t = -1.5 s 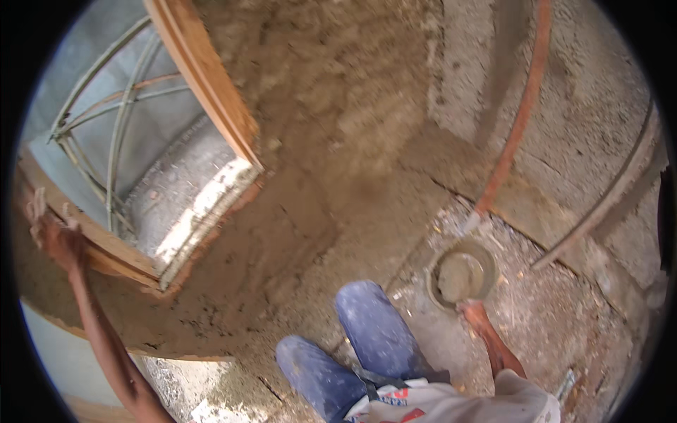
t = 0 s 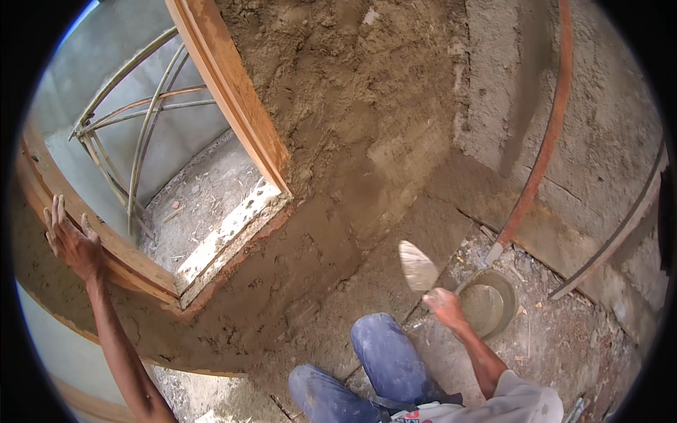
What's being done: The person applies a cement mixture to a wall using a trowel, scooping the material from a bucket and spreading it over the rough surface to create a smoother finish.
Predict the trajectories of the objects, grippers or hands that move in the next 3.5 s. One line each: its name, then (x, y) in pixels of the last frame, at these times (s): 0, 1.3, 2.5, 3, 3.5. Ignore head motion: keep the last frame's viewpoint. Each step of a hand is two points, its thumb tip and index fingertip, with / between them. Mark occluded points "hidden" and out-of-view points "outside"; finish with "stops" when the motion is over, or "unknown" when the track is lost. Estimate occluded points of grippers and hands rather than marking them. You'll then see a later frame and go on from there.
pointed metal trowel with wooden handle: (421, 273) (508, 251) (477, 293) (484, 307) (474, 312)
right hand: (426, 299)/(431, 300) (509, 278)/(503, 273) (479, 313)/(484, 307) (487, 324)/(490, 326) (480, 335)/(483, 338)

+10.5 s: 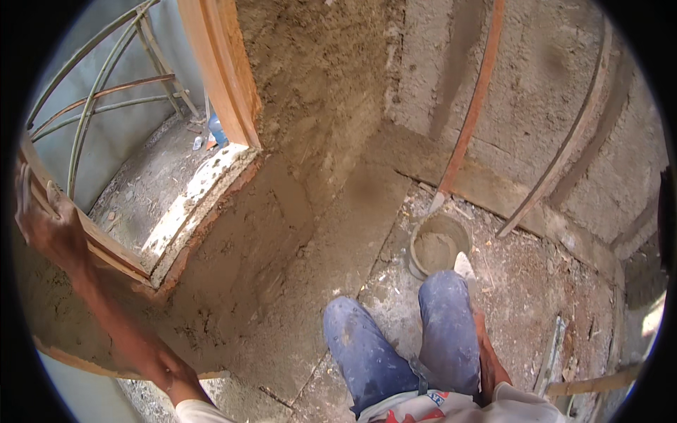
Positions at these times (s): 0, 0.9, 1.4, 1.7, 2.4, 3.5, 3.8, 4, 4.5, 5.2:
pointed metal trowel with wooden handle: (464, 269) (524, 404) (486, 355) (463, 326) (401, 254) (348, 301) (350, 296) (356, 270) (480, 131) (368, 260)
cement bucket with wire handle: (440, 246) (440, 246) (437, 248) (411, 251) (319, 292) (355, 280) (341, 278) (332, 288) (330, 291) (350, 277)
right hand: (452, 322)/(455, 319) (437, 308)/(439, 307) (438, 301)/(439, 301) (443, 300)/(443, 300) (413, 272)/(415, 274) (367, 304)/(367, 300) (379, 294)/(377, 292) (383, 278)/(382, 282) (447, 138)/(456, 131) (391, 266)/(392, 263)

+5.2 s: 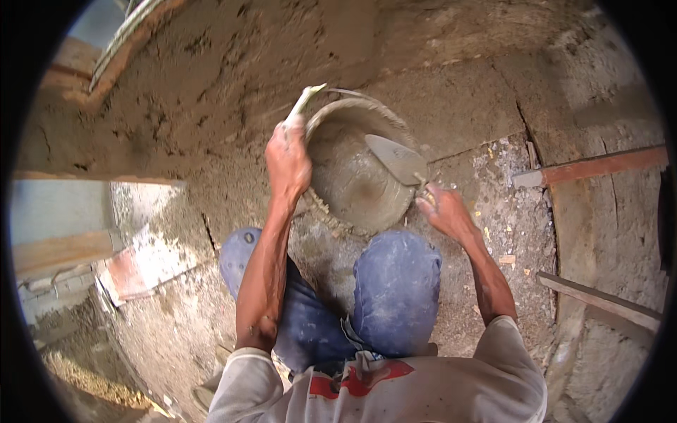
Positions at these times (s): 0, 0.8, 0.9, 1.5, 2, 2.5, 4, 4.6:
pointed metal trowel with wooden handle: (402, 164) (340, 183) (348, 171) hidden (394, 119) (364, 179) hidden (406, 161)
cement bucket with wire handle: (360, 166) (351, 158) (347, 155) (345, 158) (352, 154) (366, 176) (352, 154) (374, 176)
left hand: (296, 119)/(298, 130) (280, 118)/(287, 129) (270, 121)/(280, 132) (266, 124)/(273, 141) (275, 117)/(281, 131) (332, 116)/(325, 127) (276, 117)/(282, 128) (361, 121)/(347, 136)
right hand: (421, 196)/(426, 192) (370, 215)/(378, 220) (378, 210)/(382, 215) unknown

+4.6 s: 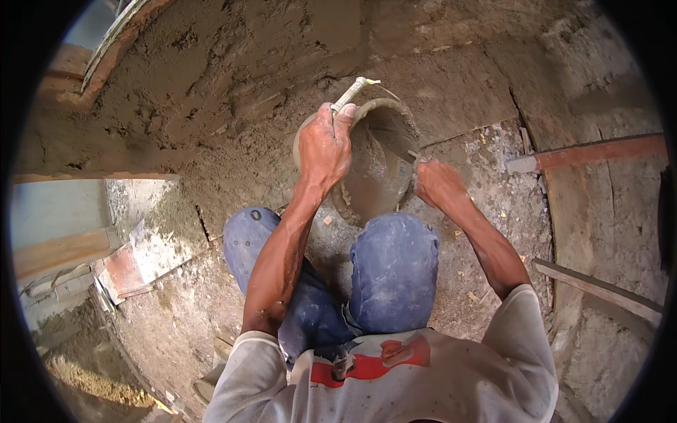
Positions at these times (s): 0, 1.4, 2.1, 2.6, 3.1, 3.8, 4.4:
pointed metal trowel with wooden handle: (397, 146) hidden (398, 118) (375, 140) (391, 163) (355, 156) (344, 189)
cement bucket with wire handle: (362, 161) (332, 139) (353, 133) (359, 165) (348, 160) (352, 176) (356, 158)
left hand: (347, 106)/(334, 122) (255, 107)/(262, 120) (288, 91)/(289, 103) (329, 107)/(322, 117) (296, 107)/(295, 115) (323, 123)/(318, 126) (300, 108)/(300, 117)

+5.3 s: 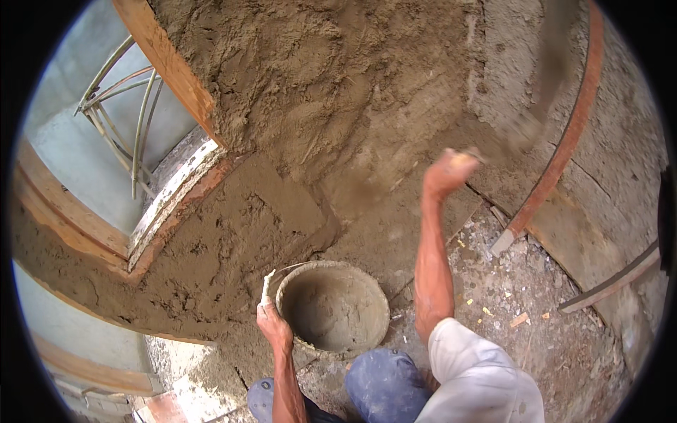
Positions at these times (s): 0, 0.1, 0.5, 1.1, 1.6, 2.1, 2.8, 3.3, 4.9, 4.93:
pointed metal trowel with wooden handle: (510, 140) (388, 119) (377, 298) (348, 342) (361, 299) (528, 210) (338, 306) (326, 329) (288, 225) (286, 235)
cement bucket with wire handle: (332, 309) (332, 309) (345, 313) (341, 327) (329, 311) (288, 322) (302, 323) (296, 343) (286, 320) (285, 319)
left hand: (265, 299)/(274, 305) (265, 298)/(273, 304) (301, 287)/(303, 295) (306, 296)/(307, 300) (264, 304)/(275, 312) (225, 311)/(235, 322) (253, 299)/(257, 308) (250, 317)/(256, 317) (229, 310)/(239, 316) (229, 311)/(239, 316)
right hand: (445, 148)/(463, 145) (387, 170)/(395, 160) (399, 318)/(403, 310) (364, 352)/(371, 345) (393, 330)/(385, 332) (474, 210)/(486, 208) (366, 325)/(368, 318) (344, 337)/(351, 334) (291, 292)/(285, 276) (294, 305)/(286, 291)

